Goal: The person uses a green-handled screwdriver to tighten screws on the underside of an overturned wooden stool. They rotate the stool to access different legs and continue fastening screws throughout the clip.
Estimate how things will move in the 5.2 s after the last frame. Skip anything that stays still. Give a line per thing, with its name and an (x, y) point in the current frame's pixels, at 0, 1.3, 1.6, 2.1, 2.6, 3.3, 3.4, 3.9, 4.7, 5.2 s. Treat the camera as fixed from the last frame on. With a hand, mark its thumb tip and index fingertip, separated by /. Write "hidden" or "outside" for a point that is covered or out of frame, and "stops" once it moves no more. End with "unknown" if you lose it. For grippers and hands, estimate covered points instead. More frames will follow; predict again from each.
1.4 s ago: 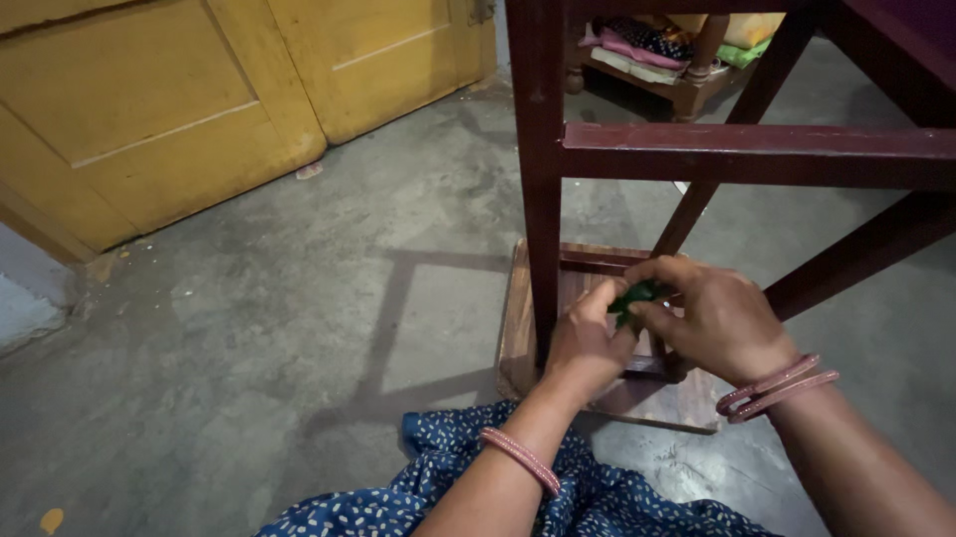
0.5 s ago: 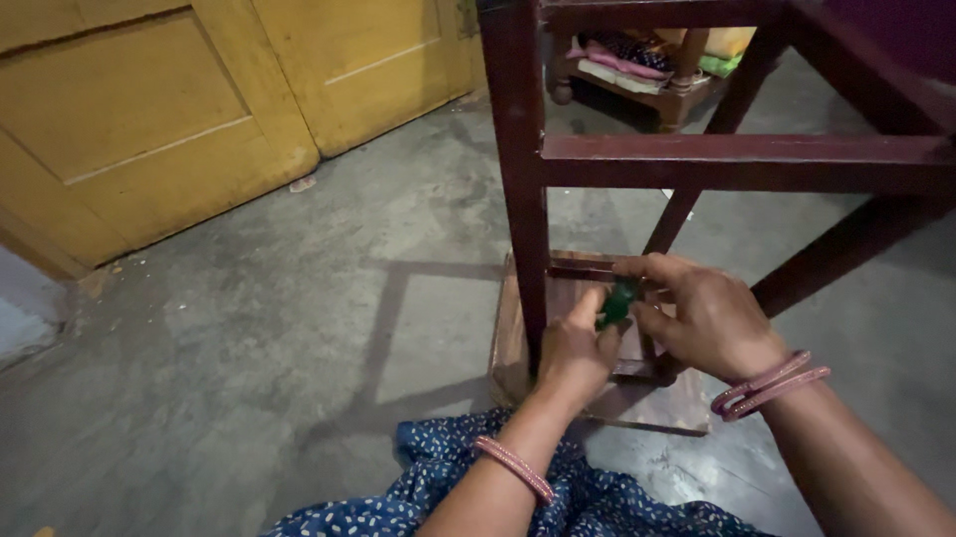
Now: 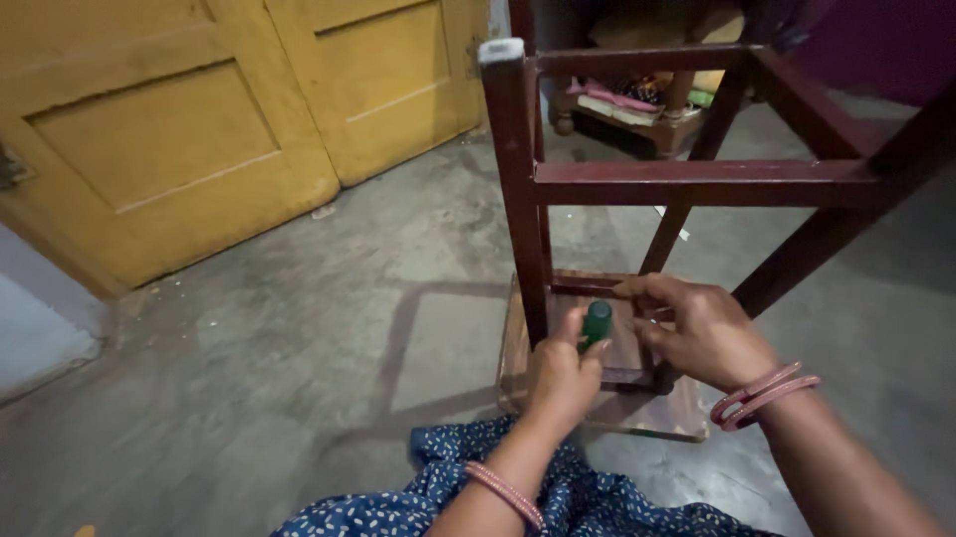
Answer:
green-handled screwdriver: (595, 334) (468, 341) stops
left hand: (606, 341)/(592, 311) (450, 325)/(450, 314) (457, 323)/(455, 315) stops
right hand: (646, 327)/(626, 287) (604, 382)/(602, 371) (592, 379)/(607, 373) (592, 373)/(604, 371) (602, 374)/(599, 370) (597, 374)/(600, 367) (601, 373)/(595, 369) (593, 374)/(593, 370) (590, 377)/(613, 376) (606, 380)/(602, 369)

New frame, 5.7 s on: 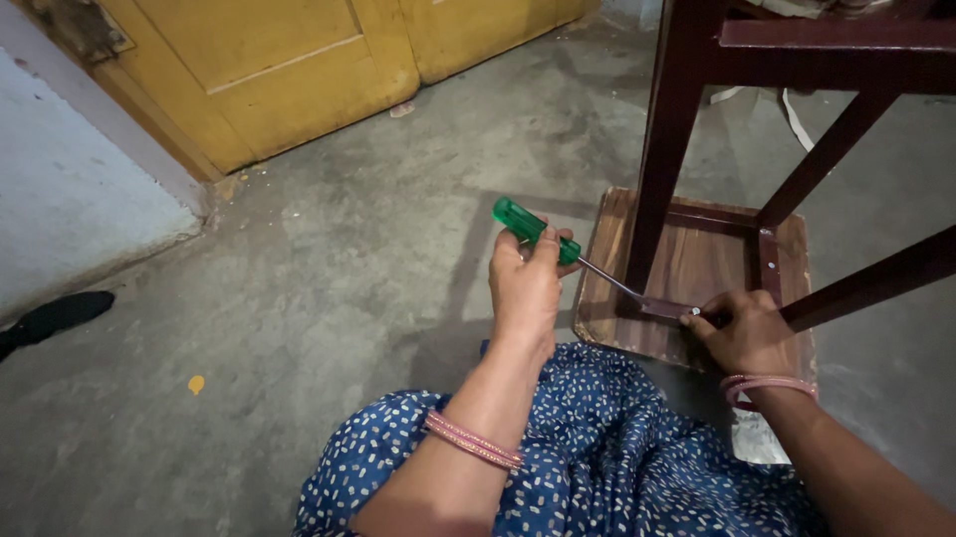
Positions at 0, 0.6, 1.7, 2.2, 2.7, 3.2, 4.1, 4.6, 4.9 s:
green-handled screwdriver: (566, 251) (567, 252) (565, 250) (565, 250) (566, 248) (565, 250) (568, 256) (579, 274) (601, 288)
small silver screw: (696, 310) hidden (693, 308) (696, 304) (699, 299) (701, 294) (698, 308) (707, 325) (735, 329)
left hand: (550, 226)/(549, 221) (552, 229)/(549, 222) (548, 227)/(548, 221) (548, 226)/(547, 217) (547, 222)/(545, 215) (549, 229)/(544, 224) (552, 235)/(548, 225) (567, 252)/(564, 251) (587, 267)/(586, 261)
right hand: (686, 321)/(711, 313) (691, 312)/(710, 308) (688, 315)/(712, 301) (696, 312)/(706, 308) (713, 296)/(716, 292) (705, 289)/(711, 284) (712, 296)/(714, 294) (720, 311)/(715, 311) (755, 314)/(744, 315)

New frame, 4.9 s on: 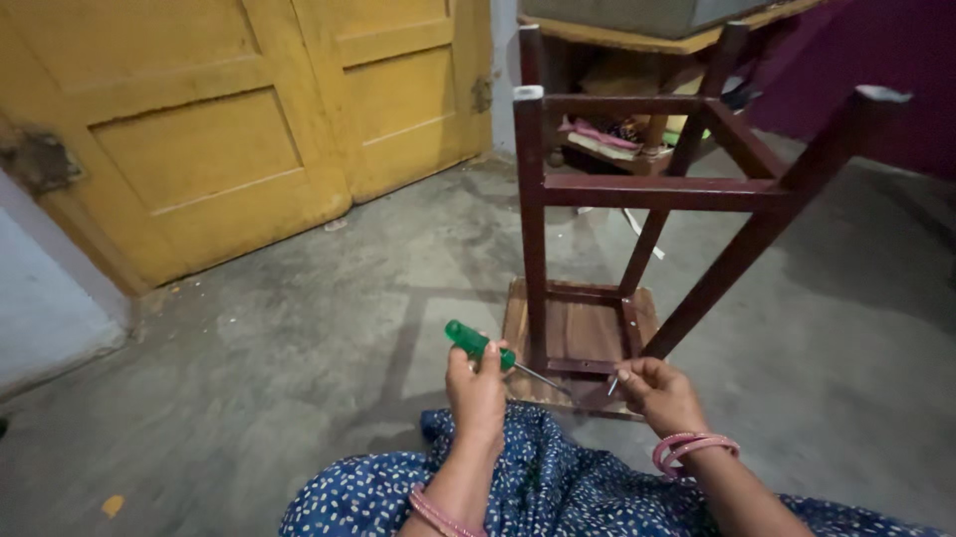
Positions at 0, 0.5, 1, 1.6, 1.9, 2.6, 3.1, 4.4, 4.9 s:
green-handled screwdriver: (505, 359) (539, 379) (617, 369) (673, 366) (695, 377) (698, 390) (719, 398) (715, 395) (705, 401)
small silver screw: (612, 385) (695, 367) (796, 354) (842, 363) (862, 390) (848, 421) (835, 436) (864, 457) (872, 477)
left hand: (492, 344)/(491, 339) (526, 369)/(518, 357) (603, 356)/(594, 341) (658, 350)/(648, 338) (681, 358)/(666, 345) (686, 371)/(671, 362) (709, 378)/(695, 372) (701, 377)/(686, 367) (693, 381)/(677, 368)
right hand: (622, 371)/(617, 373) (706, 351)/(697, 353) (814, 336)/(800, 342) (862, 349)/(850, 355) (877, 375)/(866, 382) (856, 411)/(856, 418) (846, 427)/(846, 434) (882, 467)/(877, 455) (865, 512)/(895, 478)

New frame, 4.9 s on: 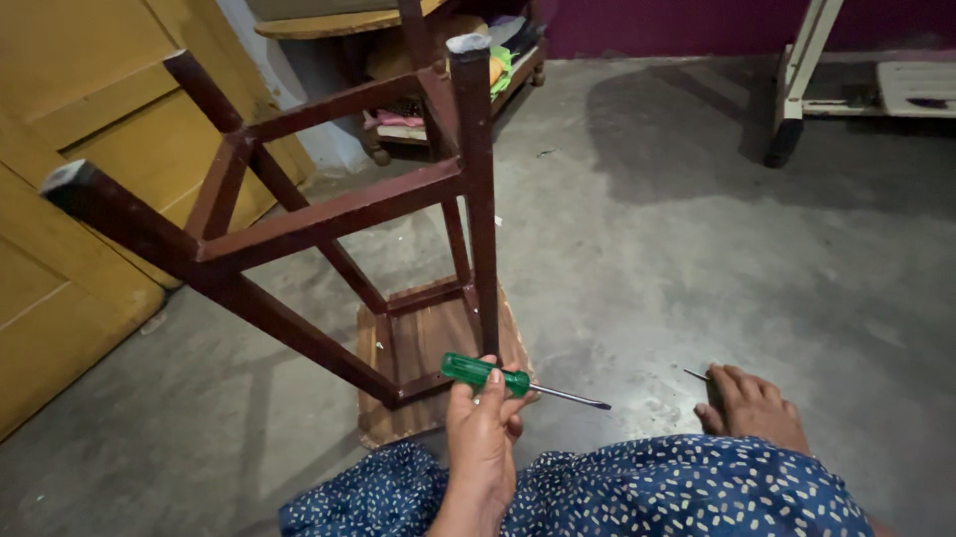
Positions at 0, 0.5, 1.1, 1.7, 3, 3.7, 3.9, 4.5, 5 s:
green-handled screwdriver: (518, 383) (524, 382) (527, 384) (521, 376) (527, 321) (532, 254) (532, 256) (515, 290) (484, 312)
maroon stool with wooden seat: (376, 261) (376, 261) (376, 261) (376, 261) (376, 261) (368, 259) (365, 259) (382, 242) (381, 245)
small silver screw: (696, 374) (691, 355) (675, 333) stops
left hand: (496, 373)/(490, 358) (502, 372)/(496, 359) (506, 372)/(501, 364) (499, 364)/(496, 354) (468, 348)/(453, 322) (290, 332)/(225, 312) (293, 330)/(218, 313) (271, 286)/(237, 252) (267, 275)/(220, 240)
right hand: (701, 407)/(716, 364) (698, 365)/(703, 364) (698, 356)/(704, 343) (701, 360)/(706, 337) (508, 334)/(515, 320) (499, 244)/(495, 238) (501, 248)/(494, 239) (478, 295)/(468, 276) (447, 321)/(436, 294)

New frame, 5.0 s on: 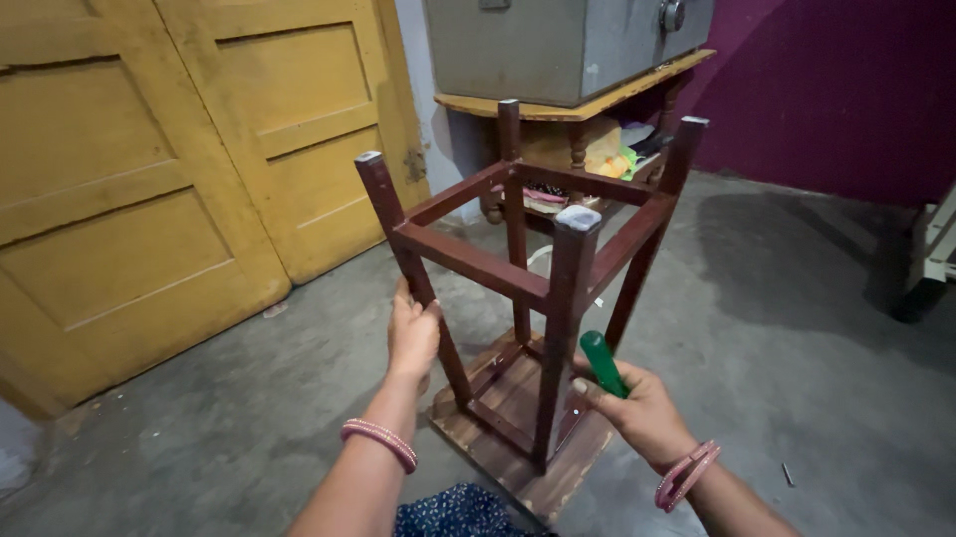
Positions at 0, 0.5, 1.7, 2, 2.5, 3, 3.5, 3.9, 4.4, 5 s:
green-handled screwdriver: (615, 391) (601, 397) (662, 374) (674, 377) (698, 360) (658, 348) (659, 362) (661, 378) (652, 398) (563, 399)
left hand: (437, 306)/(408, 269) (436, 293)/(417, 263) (554, 328)/(552, 345) (527, 334)/(525, 349) (505, 328)/(503, 346) (497, 333)/(493, 348) (466, 339)/(463, 349) (473, 363)/(461, 379) (476, 443)/(462, 444) (523, 445)/(524, 429)
right hand: (580, 389)/(572, 362) (566, 396)/(561, 361) (634, 362)/(628, 355) (644, 360)/(638, 358) (669, 340)/(670, 326) (638, 341)/(633, 332) (632, 364)/(631, 357) (631, 372)/(629, 368) (627, 364)/(626, 387) (537, 377)/(531, 383)

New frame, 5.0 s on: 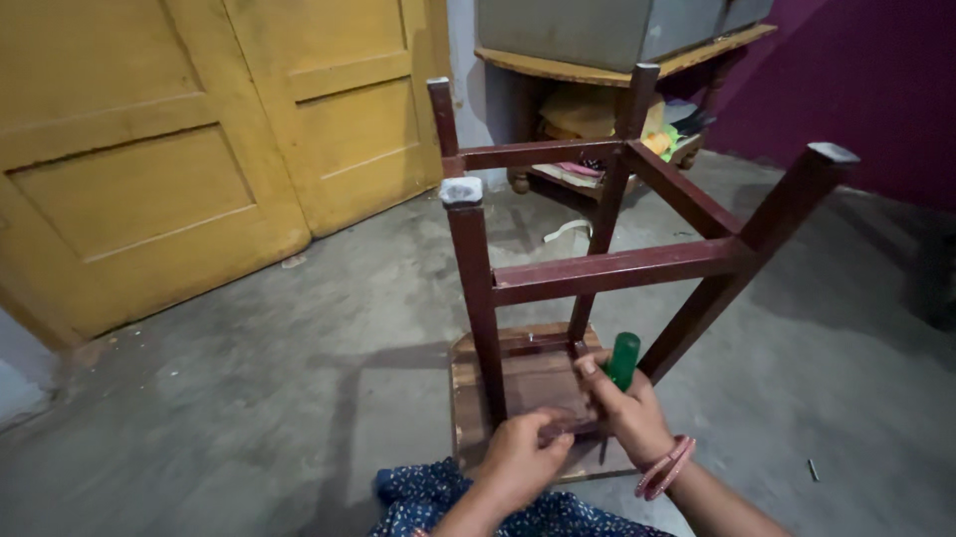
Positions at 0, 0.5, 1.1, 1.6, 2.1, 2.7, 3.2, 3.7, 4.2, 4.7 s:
green-handled screwdriver: (615, 389) (600, 379) (587, 388) (580, 395) (578, 395) (577, 395) (578, 395) (572, 399) (571, 392) (574, 391)
left hand: (570, 435)/(569, 417) (586, 426)/(581, 415) (573, 410)/(576, 398) (563, 407)/(573, 392) (563, 410)/(571, 393) (564, 410)/(573, 394) (563, 411)/(573, 398) (558, 413)/(568, 392) (579, 406)/(576, 392) (582, 401)/(582, 390)
right hand: (589, 364)/(579, 368) (576, 359)/(564, 362) (590, 376)/(594, 339) (577, 384)/(580, 352) (574, 387)/(576, 356) (573, 387)/(576, 356) (572, 385)/(575, 355) (573, 385)/(567, 346) (556, 387)/(590, 374) (556, 381)/(595, 378)

